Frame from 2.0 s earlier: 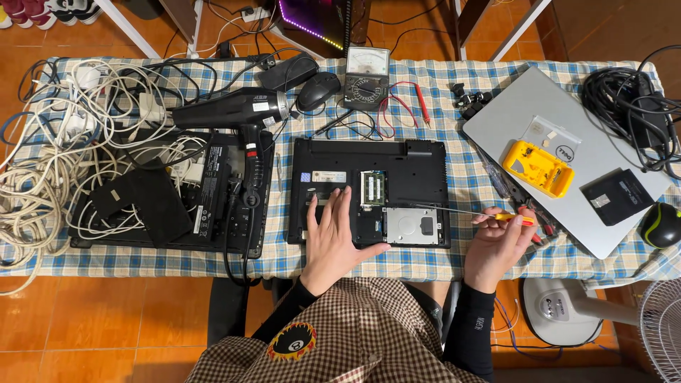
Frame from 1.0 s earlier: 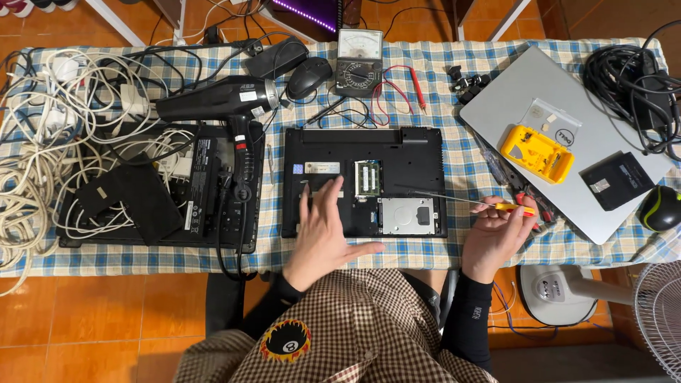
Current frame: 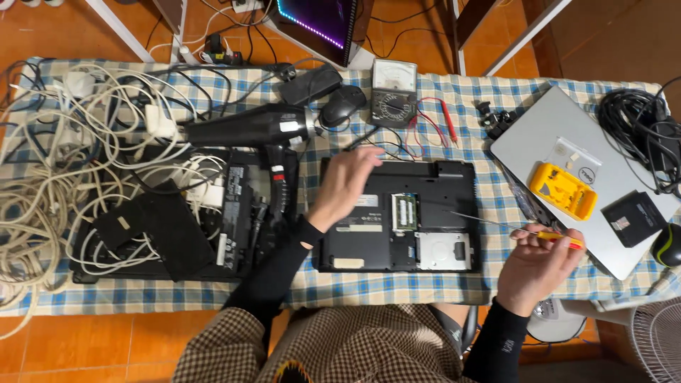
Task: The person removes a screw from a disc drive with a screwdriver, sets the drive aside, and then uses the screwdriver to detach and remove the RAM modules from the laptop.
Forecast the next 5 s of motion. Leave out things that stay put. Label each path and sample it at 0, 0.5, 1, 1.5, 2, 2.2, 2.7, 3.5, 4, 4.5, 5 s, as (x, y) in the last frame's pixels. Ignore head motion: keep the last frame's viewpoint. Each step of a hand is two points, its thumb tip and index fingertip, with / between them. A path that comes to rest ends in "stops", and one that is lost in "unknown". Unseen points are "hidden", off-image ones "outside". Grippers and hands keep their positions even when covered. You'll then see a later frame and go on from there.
yellow and red screwdriver: (537, 234) (533, 228) (518, 221) (513, 212) (515, 219) (517, 222) (531, 225) (519, 224) (522, 220) (516, 220) (513, 219)
left hand: (369, 155)/(380, 152) (386, 173)/(387, 172) (385, 173)/(383, 172) (387, 171)/(367, 187) (387, 170)/(374, 178) (387, 169)/(376, 177) (393, 183)/(383, 176) stops
right hand: (566, 241)/(564, 234) (557, 239)/(554, 231) (545, 226)/(543, 222) (537, 216)/(551, 205) (528, 224)/(556, 210) (531, 229)/(558, 215) (542, 228)/(577, 221) (525, 228)/(566, 217) (531, 224)/(569, 210) (528, 220)/(556, 214) (526, 221)/(555, 213)

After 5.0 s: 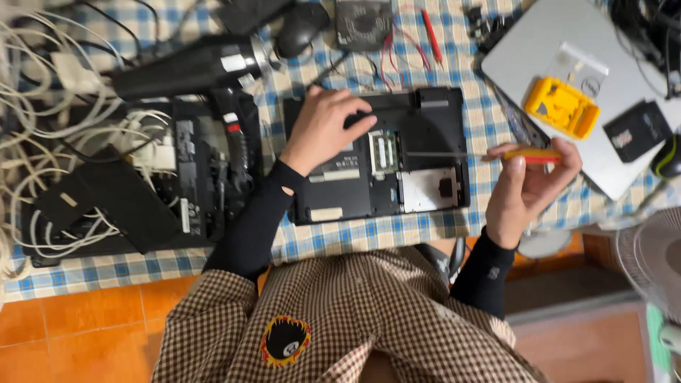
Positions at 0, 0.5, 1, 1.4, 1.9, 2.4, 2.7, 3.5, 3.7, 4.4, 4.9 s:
yellow and red screwdriver: (504, 155) (484, 156) (465, 158) (460, 158) (457, 159) (455, 163) (452, 162) (438, 167) (454, 155) (425, 179) (412, 175)
left hand: (375, 121)/(364, 113) (376, 144)/(374, 115) (377, 153)/(372, 116) (377, 154)/(370, 117) (377, 154)/(370, 117) (373, 153)/(370, 116) (373, 152)/(368, 114) (386, 155)/(387, 119) (384, 156)/(389, 118) (375, 162)/(372, 121) (368, 159)/(364, 118)
right hand: (518, 157)/(552, 147) (492, 155)/(525, 140) (472, 161)/(501, 142) (467, 158)/(496, 140) (464, 159)/(492, 143) (462, 165)/(489, 149) (457, 165)/(482, 149) (423, 174)/(426, 153) (420, 185)/(422, 163) (433, 186)/(427, 166) (420, 179)/(416, 161)

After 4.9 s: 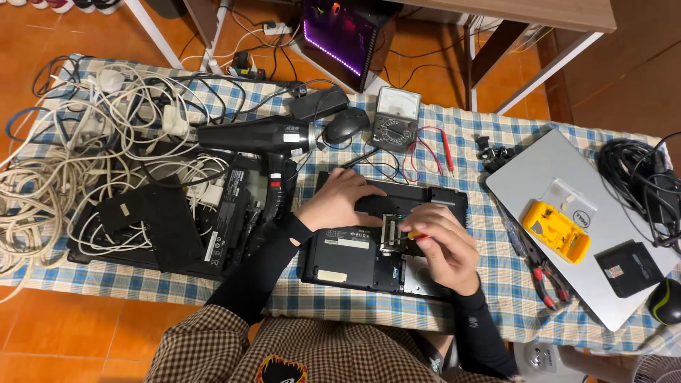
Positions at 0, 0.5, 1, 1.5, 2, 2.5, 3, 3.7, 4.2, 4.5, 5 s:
yellow and red screwdriver: (411, 235) (406, 233) (417, 237) (417, 234) (422, 225) (422, 223) (414, 224) (421, 224) (422, 223) (425, 225) (424, 229)
left hand: (379, 228)/(381, 195) (382, 225)/(385, 195) (385, 224)/(388, 193) (385, 223)/(389, 192) (380, 225)/(384, 193) (379, 212)/(379, 192) stops
right hand: (416, 240)/(414, 224) (407, 243)/(397, 227) (425, 245)/(407, 228) (416, 245)/(403, 226) (424, 236)/(413, 217) (428, 232)/(412, 210) (417, 233)/(407, 215) (423, 236)/(412, 216) (424, 236)/(416, 219) (428, 244)/(417, 221) (430, 242)/(416, 225)

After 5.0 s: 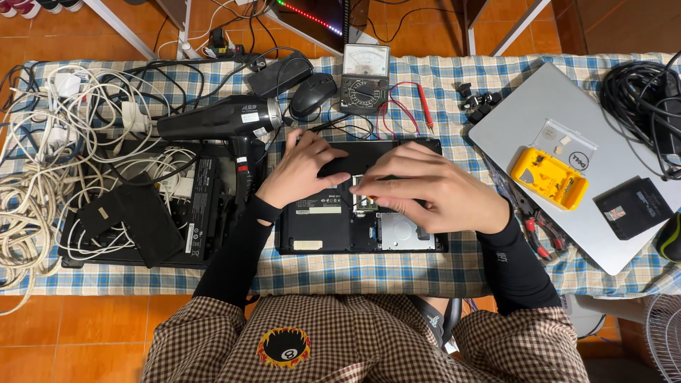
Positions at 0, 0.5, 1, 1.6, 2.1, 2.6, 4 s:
left hand: (348, 180)/(342, 156) (349, 181)/(342, 156) (348, 181)/(341, 155) (348, 178)/(341, 155) (352, 178)/(347, 155) (329, 152)/(324, 155) (323, 212)/(298, 202)
right hand: (381, 210)/(362, 194) (380, 206)/(360, 188) (378, 208)/(365, 188) (373, 193)/(358, 175) (373, 208)/(354, 196) (371, 201)/(353, 177) (367, 204)/(357, 183)

